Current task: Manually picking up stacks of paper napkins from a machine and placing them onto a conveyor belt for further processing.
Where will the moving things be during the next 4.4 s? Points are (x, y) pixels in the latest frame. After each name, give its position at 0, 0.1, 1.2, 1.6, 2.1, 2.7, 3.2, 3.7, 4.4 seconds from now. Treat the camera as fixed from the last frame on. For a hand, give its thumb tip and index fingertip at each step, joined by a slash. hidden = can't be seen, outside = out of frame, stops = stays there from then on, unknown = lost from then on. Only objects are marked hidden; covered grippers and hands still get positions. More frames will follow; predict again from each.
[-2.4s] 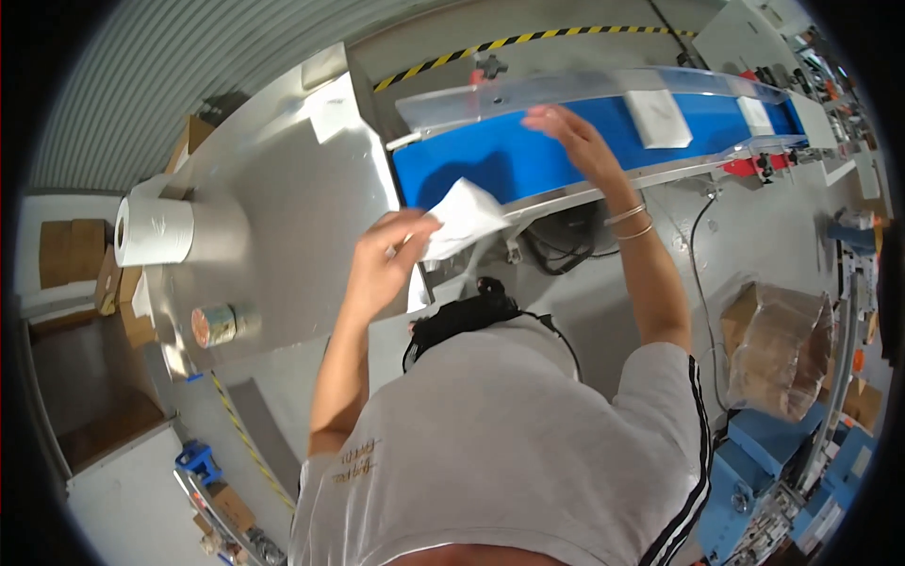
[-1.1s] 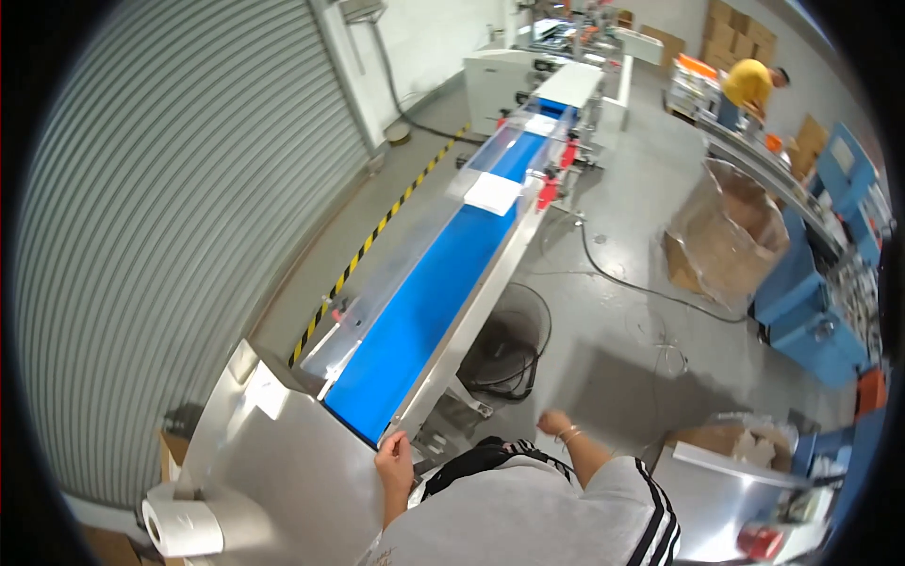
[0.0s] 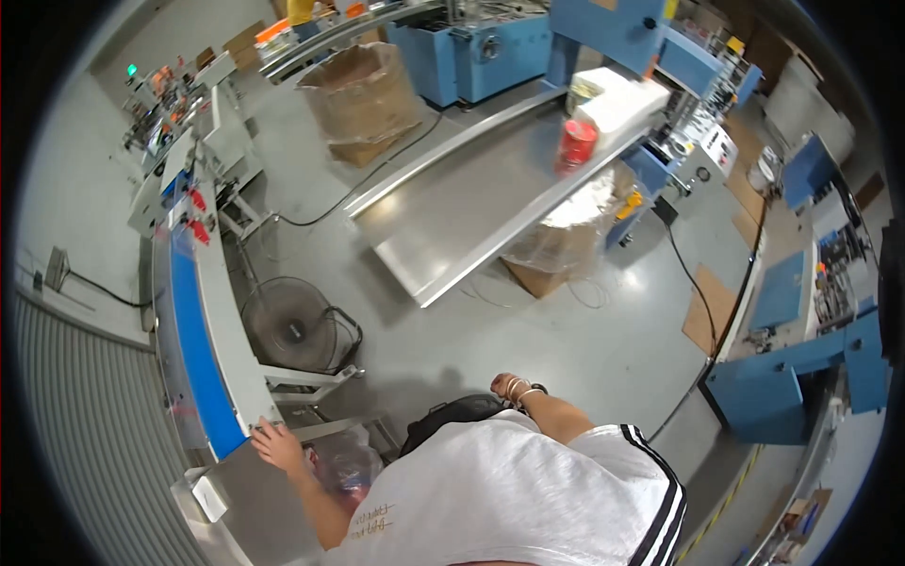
left hand: (281, 429)/(259, 419) (289, 429)/(260, 423) (540, 190)/(536, 180) (536, 197)/(530, 192) (541, 201)/(536, 202) (525, 204)/(523, 211) stops
right hand: (495, 389)/(495, 391) (514, 394)/(513, 395) (602, 413)/(601, 413) (611, 347)/(610, 352) (592, 291)/(592, 294) (608, 306)/(608, 304) (588, 294)/(587, 294) unknown

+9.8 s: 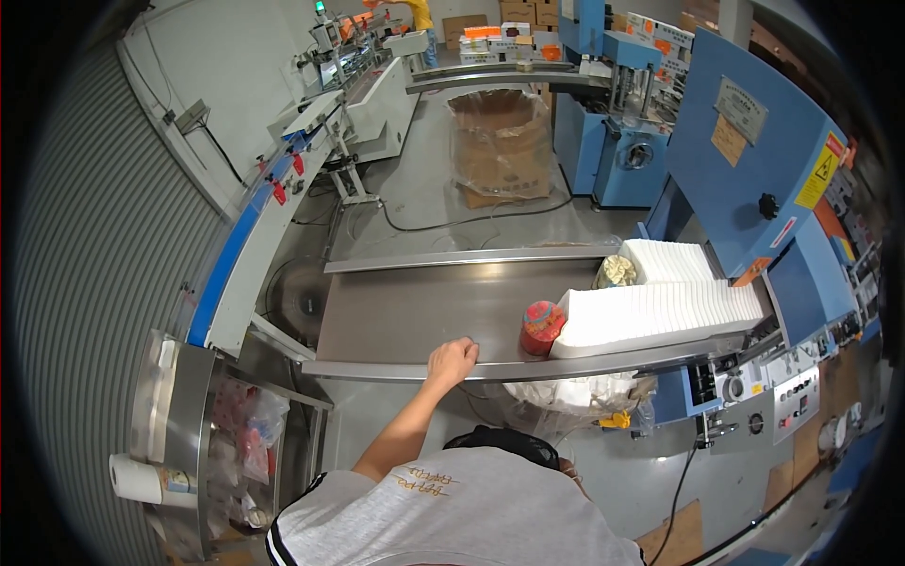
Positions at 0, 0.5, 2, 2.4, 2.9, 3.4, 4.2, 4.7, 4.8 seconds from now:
red cylindrical can: (540, 328) (540, 328) (540, 328) (540, 328) (537, 329) (499, 280) stops
left hand: (475, 347)/(470, 352) (475, 347)/(470, 352) (463, 346)/(458, 351) (478, 343)/(470, 320) (530, 351)/(522, 307) (517, 342)/(519, 315) (563, 355)/(542, 320) stops
right hand: (544, 473)/(547, 473) (544, 470)/(547, 470) (561, 453)/(562, 452) (549, 401)/(545, 392) (538, 343)/(542, 328) (539, 353)/(545, 339) (679, 352)/(684, 347) (700, 335)/(717, 320) (702, 335)/(718, 320)

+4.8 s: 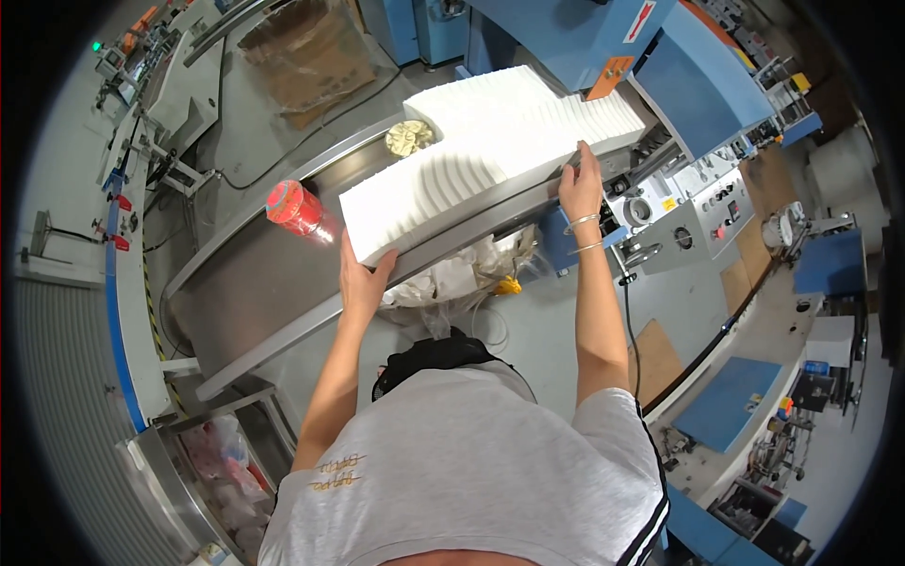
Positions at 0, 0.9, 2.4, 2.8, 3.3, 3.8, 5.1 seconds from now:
red cylindrical can: (298, 212) (298, 212) (298, 212) (287, 205) (397, 120) (500, 161) (507, 173)
long row of white napkins: (464, 180) (458, 176) (283, 268) (307, 256) (322, 244) (325, 244) (250, 298)
left hand: (393, 253)/(351, 223) (393, 254)/(350, 224) (244, 316)/(246, 305) (260, 302)/(253, 289) (253, 309)/(242, 295) (249, 309)/(248, 301) (235, 321)/(237, 301)
right hand: (569, 166)/(584, 143) (577, 164)/(575, 149) (357, 229)/(384, 199) (288, 210)/(306, 178) (396, 142)/(428, 76) (496, 142)/(511, 134) (318, 254)/(344, 242)

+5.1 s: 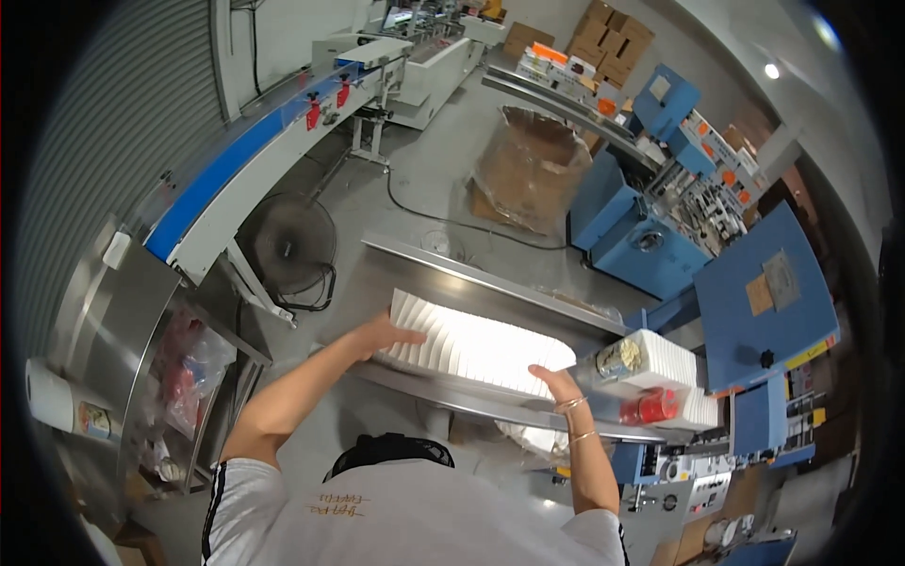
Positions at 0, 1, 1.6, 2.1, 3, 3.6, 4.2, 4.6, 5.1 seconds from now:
long row of white napkins: (478, 350) (87, 333) (86, 348) (93, 322) (90, 304) (89, 290) stops
small white napkin stack: hidden hidden hidden hidden hidden hidden (136, 252) (179, 208) (194, 156)
left hand: (419, 340)/(416, 320) (109, 366)/(114, 362) (106, 372)/(135, 405) (165, 281)/(181, 281) (163, 277)/(168, 280) (149, 289)/(135, 277) (145, 287)/(131, 282) (141, 296)/(132, 285) (138, 295)/(127, 287)
right hand: (530, 365)/(530, 366) (159, 271)/(167, 263) (91, 302)/(102, 295) (95, 386)/(93, 387) (162, 273)/(146, 272) (155, 279)/(141, 272) (157, 262)/(156, 262) (189, 205)/(192, 187) (154, 263)/(153, 262)

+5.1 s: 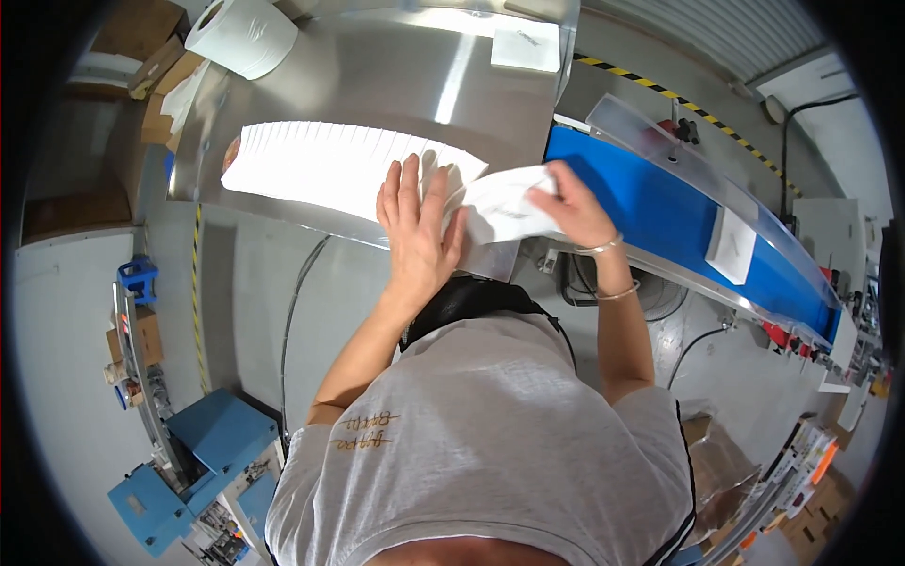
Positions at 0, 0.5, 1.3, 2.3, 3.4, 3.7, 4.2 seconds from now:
small white napkin stack: (509, 205) (685, 221) (685, 221) (685, 221) hidden hidden hidden
small white napkin stack: hidden hidden hidden hidden (504, 190) (630, 192) (712, 234)
left hand: (454, 210)/(454, 181) (448, 209)/(457, 188) (433, 207)/(444, 183) (427, 203)/(438, 180) (398, 189)/(399, 157) (401, 190)/(407, 164) (391, 188)/(388, 156)
right hand: (532, 191)/(537, 175) (604, 188)/(630, 160) (578, 189)/(593, 152) (486, 192)/(478, 150) (540, 170)/(543, 170) (626, 179)/(658, 171) (509, 172)/(514, 164)

